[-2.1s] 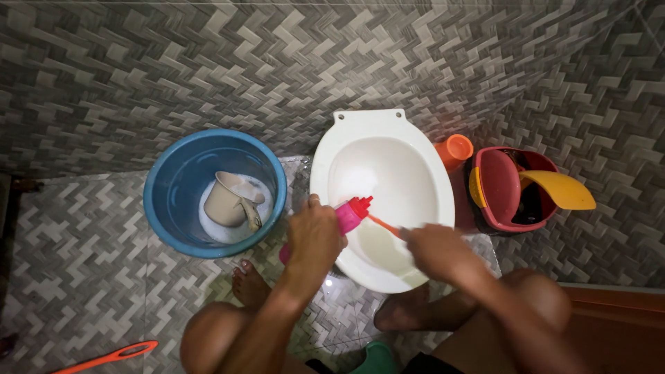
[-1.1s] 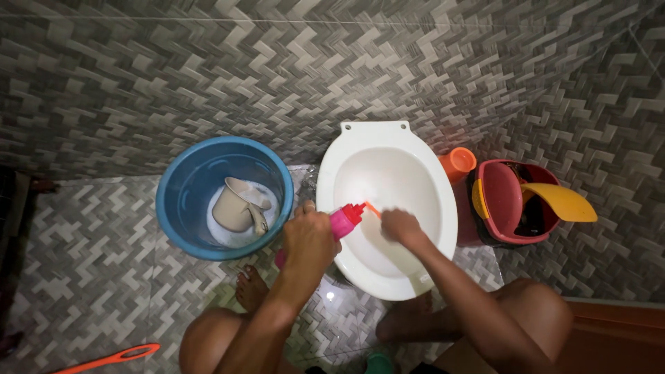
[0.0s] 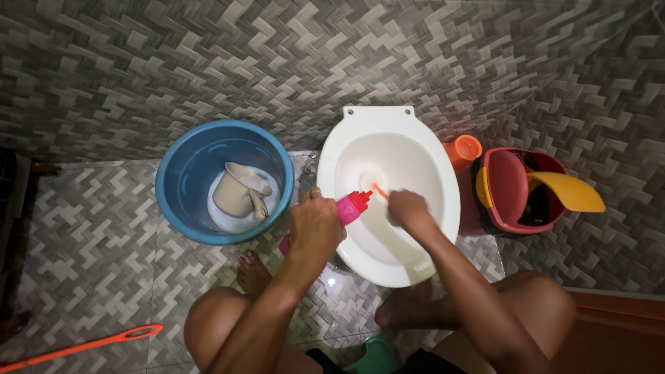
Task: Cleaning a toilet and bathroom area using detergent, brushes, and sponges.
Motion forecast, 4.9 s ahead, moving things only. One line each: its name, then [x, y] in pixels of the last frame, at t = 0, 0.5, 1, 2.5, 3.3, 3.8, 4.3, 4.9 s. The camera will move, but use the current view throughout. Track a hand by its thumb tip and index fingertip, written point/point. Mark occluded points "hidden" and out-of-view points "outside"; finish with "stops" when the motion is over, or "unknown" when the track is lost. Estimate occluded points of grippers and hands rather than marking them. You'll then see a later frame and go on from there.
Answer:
pink detergent bottle: [341, 213] [335, 216] [343, 214] [461, 161] [451, 151] [417, 156] [277, 278] [153, 368]
orange toilet brush with white bristles: [386, 195] [411, 227] [381, 215] [519, 148] [488, 149] [492, 130] stops
left hand: [337, 225]/[332, 214] [332, 230]/[324, 217] [339, 226]/[333, 215] [436, 185]/[430, 167] [427, 174]/[421, 159] [405, 172]/[388, 163] [288, 258]/[254, 248] [197, 309]/[156, 312]
right hand: [396, 207]/[395, 205] [425, 231]/[437, 242] [392, 235]/[392, 230] [553, 154]/[552, 153] [502, 136]/[503, 140] [447, 168]/[447, 145] [388, 237]/[378, 210] [236, 319]/[195, 244]

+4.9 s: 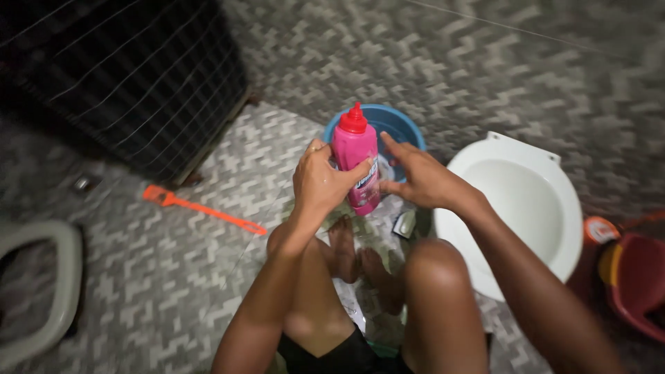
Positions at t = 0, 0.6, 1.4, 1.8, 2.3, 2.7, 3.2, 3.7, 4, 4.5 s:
pink detergent bottle: [356, 161] [311, 172] [300, 199] [311, 200] [322, 198] [325, 196] [315, 196] [305, 195] stops
white scrub brush with blue bristles: [404, 222] [404, 222] [404, 222] [404, 222] [404, 222] [404, 222] [404, 222] [400, 225] [393, 220] [411, 190]
left hand: [370, 164]/[340, 159] [322, 182]/[303, 169] [289, 196]/[295, 182] [305, 193]/[312, 180] [313, 194]/[317, 180] [322, 202]/[318, 173] [329, 184]/[326, 164] [376, 189]/[374, 182] [384, 169]/[367, 173] [367, 186]/[366, 187]
right hand: [377, 194]/[380, 133] [315, 195]/[307, 155] [298, 212]/[296, 196] [308, 209]/[307, 198] [323, 205]/[322, 194] [324, 205]/[323, 181] [340, 213]/[337, 209] [391, 230]/[398, 224] [384, 229]/[384, 222] [411, 202]/[406, 193]

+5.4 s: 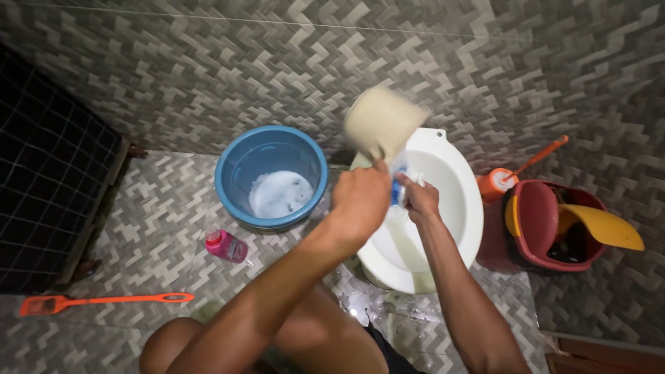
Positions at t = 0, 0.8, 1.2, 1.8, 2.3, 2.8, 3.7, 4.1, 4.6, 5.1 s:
beige water dipper: [382, 123] [278, 161] [276, 188] [286, 127] [247, 158] outside stops
blue bucket: [271, 177] [271, 177] [271, 177] [271, 177] [271, 177] [283, 176] [95, 163] outside outside outside
white scrub brush with blue bristles: [405, 189] [350, 170] [329, 187] [323, 179] [325, 193] [327, 204] [169, 206] outside outside outside
left hand: [376, 185]/[375, 164] [286, 193]/[283, 193] [292, 208]/[290, 205] [273, 185]/[269, 172] [249, 184]/[245, 187] [273, 208]/[264, 212] [115, 242]/[108, 243] outside outside outside
right hand: [399, 176]/[408, 183] [346, 175]/[362, 177] [334, 195]/[340, 193] [326, 178]/[326, 175] [320, 194]/[323, 185] [319, 210]/[321, 206] [189, 200]/[196, 181] [55, 348]/[64, 343] outside outside

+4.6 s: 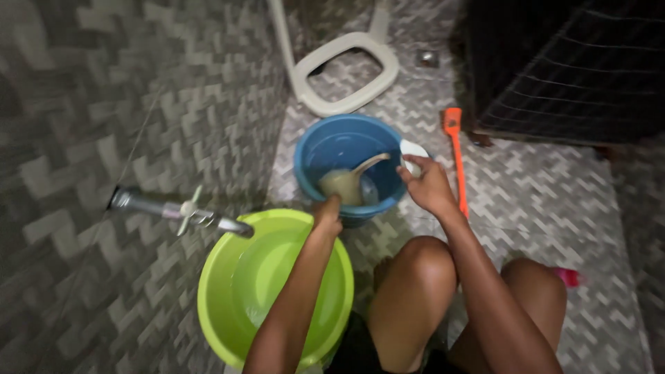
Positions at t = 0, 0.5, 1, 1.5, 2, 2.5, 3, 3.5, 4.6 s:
white scrub brush with blue bristles: [414, 157] [312, 167] [271, 199] [300, 190] [374, 166] [434, 170] [460, 182] [611, 178] outside
long flat orange brush: [458, 162] [458, 162] [458, 162] [458, 162] [458, 162] [458, 162] [453, 171] [604, 205] outside
cross-shaped faucet handle: [190, 210] [190, 210] [165, 210] [189, 199] stops
left hand: [337, 192]/[332, 193] [237, 236]/[233, 207] [201, 196]/[176, 195] [268, 238]/[268, 233] [368, 183]/[385, 193] [431, 167]/[439, 178] [465, 185]/[455, 190] [617, 190]/[604, 181] outside
right hand: [400, 167]/[405, 155] [308, 184]/[303, 172] [266, 216]/[267, 201] [291, 206]/[293, 192] [375, 182]/[369, 169] [475, 169]/[466, 169] [463, 201]/[470, 201] [658, 230]/[656, 222] outside

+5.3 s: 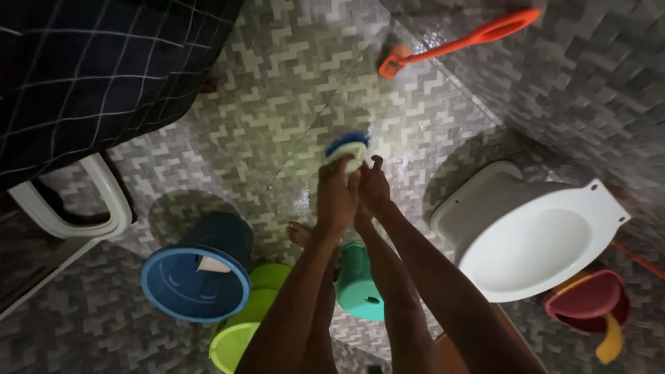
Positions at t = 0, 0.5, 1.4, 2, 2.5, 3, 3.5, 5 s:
pink detergent bottle: [382, 139] [402, 116] [408, 113] [408, 113] hidden hidden hidden hidden
white scrub brush with blue bristles: [347, 152] [369, 149] [278, 233] outside outside hidden hidden hidden
left hand: [356, 174]/[351, 156] [378, 172]/[373, 154] [297, 257]/[285, 235] outside outside unknown
right hand: [357, 185]/[358, 158] [404, 132]/[409, 129] [359, 190]/[373, 151] outside outside unknown

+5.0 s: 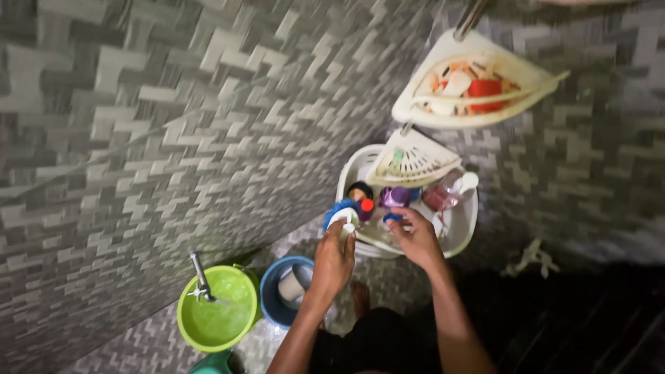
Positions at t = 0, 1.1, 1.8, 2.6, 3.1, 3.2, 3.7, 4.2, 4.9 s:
white scrub brush with blue bristles: [342, 218] [357, 187] [358, 201] [463, 238] [544, 362] [556, 348] [456, 302] [394, 303] [396, 260]
small clear bottle with white cap: [398, 157] [403, 163] [403, 195] [513, 254] outside outside hidden hidden hidden
left hand: [353, 233]/[346, 218] [370, 200]/[361, 187] [376, 208]/[357, 193] [467, 263]/[479, 242] outside outside/[582, 362] [456, 320]/[465, 303] [402, 322]/[406, 303] [404, 278]/[407, 265]
right hand: [389, 223]/[392, 211] [406, 168]/[400, 166] [401, 205]/[399, 196] [511, 259]/[529, 247] outside outside [493, 343]/[510, 327] [423, 322]/[431, 306] [429, 273]/[439, 264]

